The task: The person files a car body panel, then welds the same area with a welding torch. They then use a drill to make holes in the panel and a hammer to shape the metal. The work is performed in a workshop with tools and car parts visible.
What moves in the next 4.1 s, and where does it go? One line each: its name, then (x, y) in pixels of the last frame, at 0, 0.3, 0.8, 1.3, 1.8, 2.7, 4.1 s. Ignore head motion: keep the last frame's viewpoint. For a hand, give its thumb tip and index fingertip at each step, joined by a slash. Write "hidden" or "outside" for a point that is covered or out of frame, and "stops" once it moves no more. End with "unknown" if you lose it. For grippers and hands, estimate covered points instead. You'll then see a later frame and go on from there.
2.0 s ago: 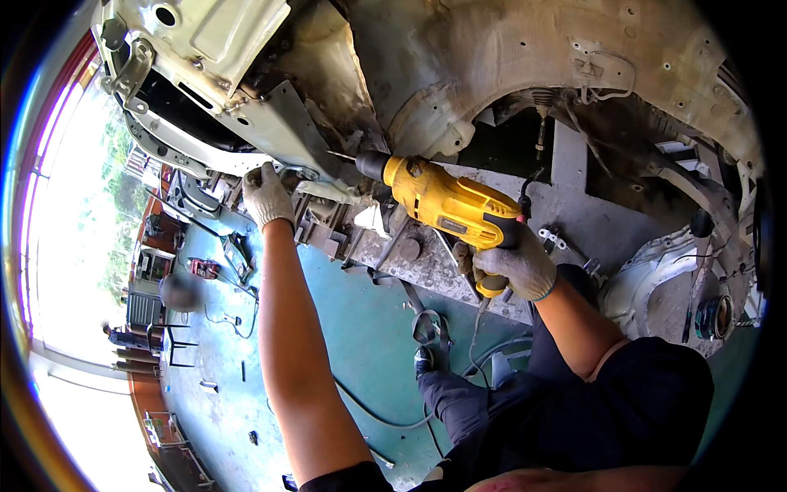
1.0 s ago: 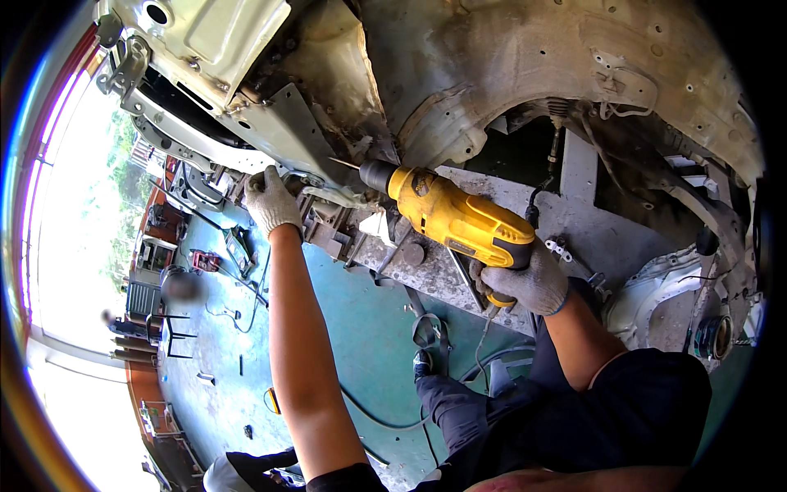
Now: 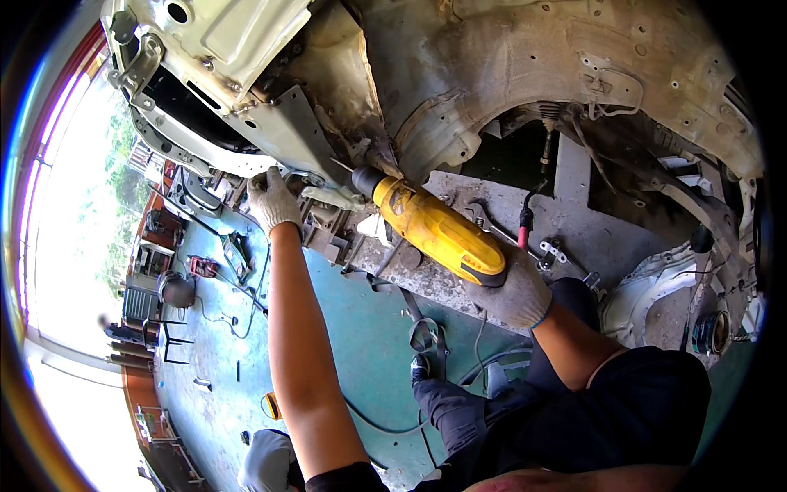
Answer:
yellow electric drill: (437, 229) (432, 232) (469, 237) (453, 229) (454, 219) (454, 219) (474, 241)
right hand: (463, 283)/(462, 248) (457, 287)/(456, 252) (493, 290)/(479, 261) (482, 283)/(465, 257) (487, 272)/(468, 248) (484, 268)/(470, 244) (497, 293)/(482, 267)

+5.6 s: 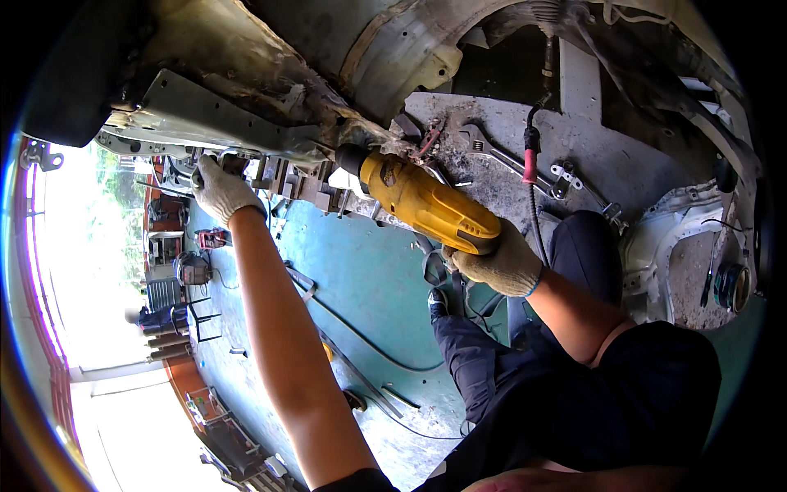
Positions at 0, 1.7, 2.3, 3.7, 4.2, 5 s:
yellow electric drill: (427, 204) (415, 205) (414, 204) (433, 189) (434, 192) (431, 198)
right hand: (453, 257)/(444, 235) (448, 264)/(436, 237) (449, 257)/(440, 226) (472, 250)/(449, 212) (464, 253)/(445, 214) (461, 255)/(441, 213)

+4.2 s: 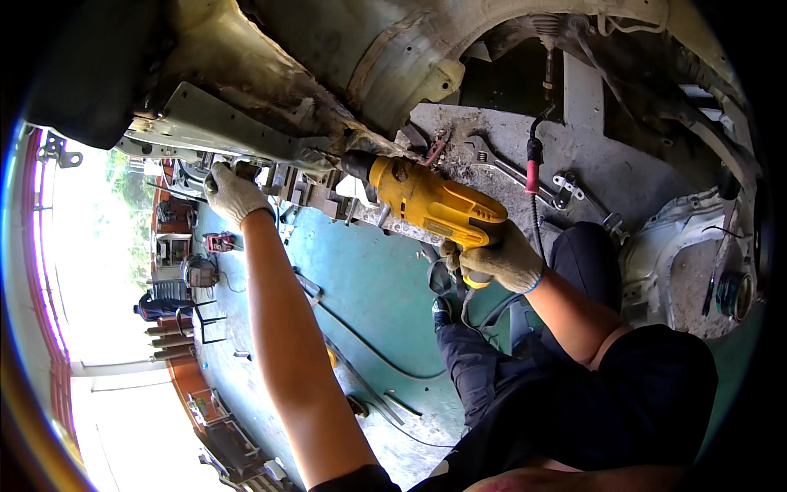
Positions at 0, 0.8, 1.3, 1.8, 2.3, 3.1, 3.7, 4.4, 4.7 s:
yellow electric drill: (435, 202) (433, 207) (433, 207) (435, 204) (432, 197) (430, 201) (460, 204) (452, 228) (439, 224)
right hand: (463, 260)/(446, 223) (460, 262)/(442, 222) (463, 260)/(443, 218) (461, 258)/(444, 211) (466, 256)/(446, 227) (457, 256)/(444, 230) (489, 256)/(473, 230) (482, 278)/(465, 254) (465, 276)/(451, 251)

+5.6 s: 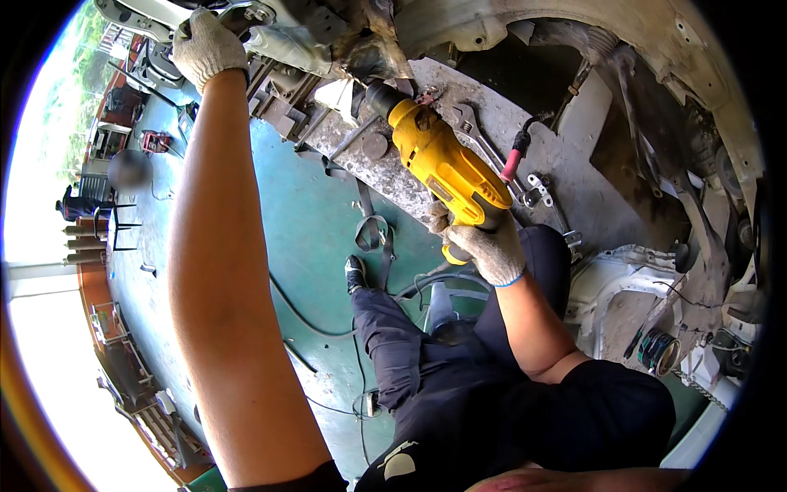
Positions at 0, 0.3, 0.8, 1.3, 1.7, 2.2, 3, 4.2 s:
yellow electric drill: (445, 164) (441, 156) (455, 187) (453, 180) (392, 204) (297, 172) (274, 156) (262, 148)
left hand: (201, 13)/(216, 14) (200, 15)/(214, 12) (201, 9)/(217, 11) outside outside outside outside/(245, 2) outside
right hand: (453, 228)/(444, 193) (451, 226)/(441, 189) (471, 248)/(456, 218) (453, 244)/(451, 205) (363, 263)/(379, 232) (271, 221)/(295, 200) (247, 200)/(275, 182) (242, 179)/(267, 172)

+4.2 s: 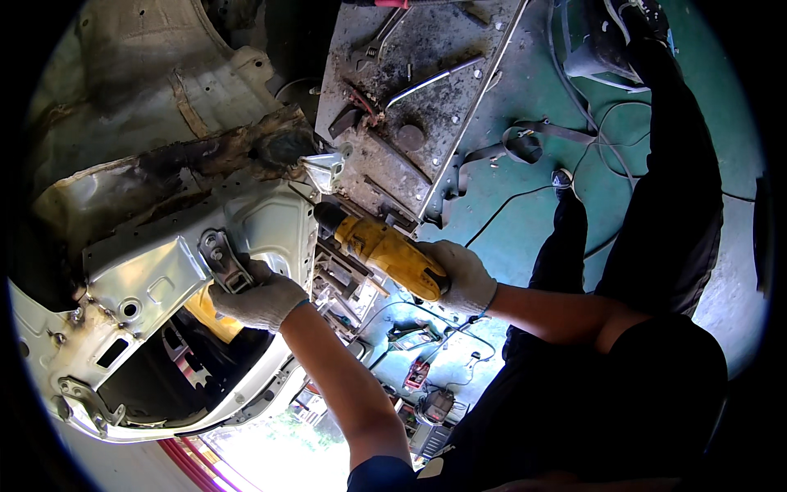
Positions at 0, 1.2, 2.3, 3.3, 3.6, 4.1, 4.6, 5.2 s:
yellow electric drill: (387, 255) (396, 243) (408, 120) (350, 78) (339, 75) (425, 27) (397, 78) (396, 82)
left hand: (212, 284)/(222, 269) (213, 281)/(222, 260) (223, 291)/(230, 273) (234, 318)/(236, 297) (247, 325)/(244, 326) (236, 300)/(243, 300) (239, 291)/(231, 291) (234, 256)/(233, 242)
right hand: (420, 280)/(414, 250) (428, 266)/(423, 238) (493, 159)/(459, 144) (468, 103)/(441, 106) (456, 82)/(434, 92) (473, 58)/(459, 62) (430, 91)/(446, 88) (551, 146)/(554, 146)

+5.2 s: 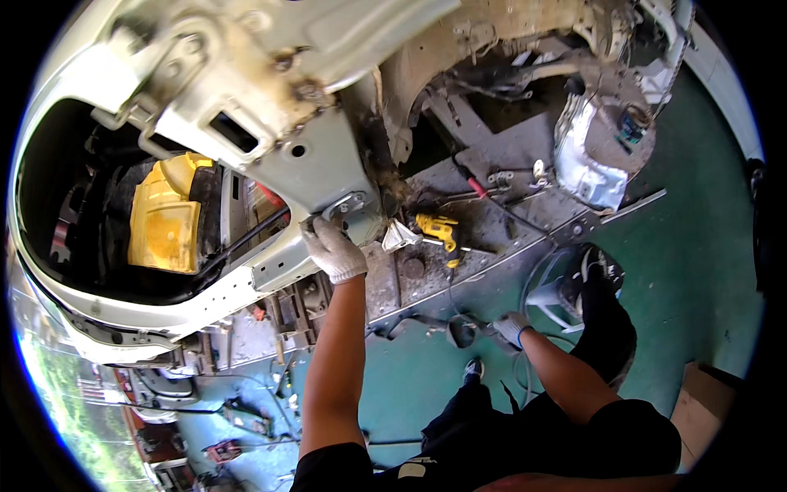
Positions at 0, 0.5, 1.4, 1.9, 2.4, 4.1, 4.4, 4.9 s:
steel-shafted hammer: (462, 247) (462, 247) (462, 247) (462, 247) (462, 247) (396, 272) (411, 249) (469, 163)
left hand: (315, 219)/(318, 211) (336, 203)/(330, 197) (314, 204)/(316, 204) (299, 229)/(286, 228) (282, 245)/(284, 250) (291, 255)/(296, 247) (286, 257)/(297, 250) (293, 232)/(270, 263)
right hand: (497, 327)/(499, 329) (546, 338)/(544, 339) (531, 353)/(531, 349) (536, 260)/(538, 259) (523, 227)/(524, 225) (395, 297)/(401, 295) (424, 277)/(420, 275) (483, 195)/(473, 190)

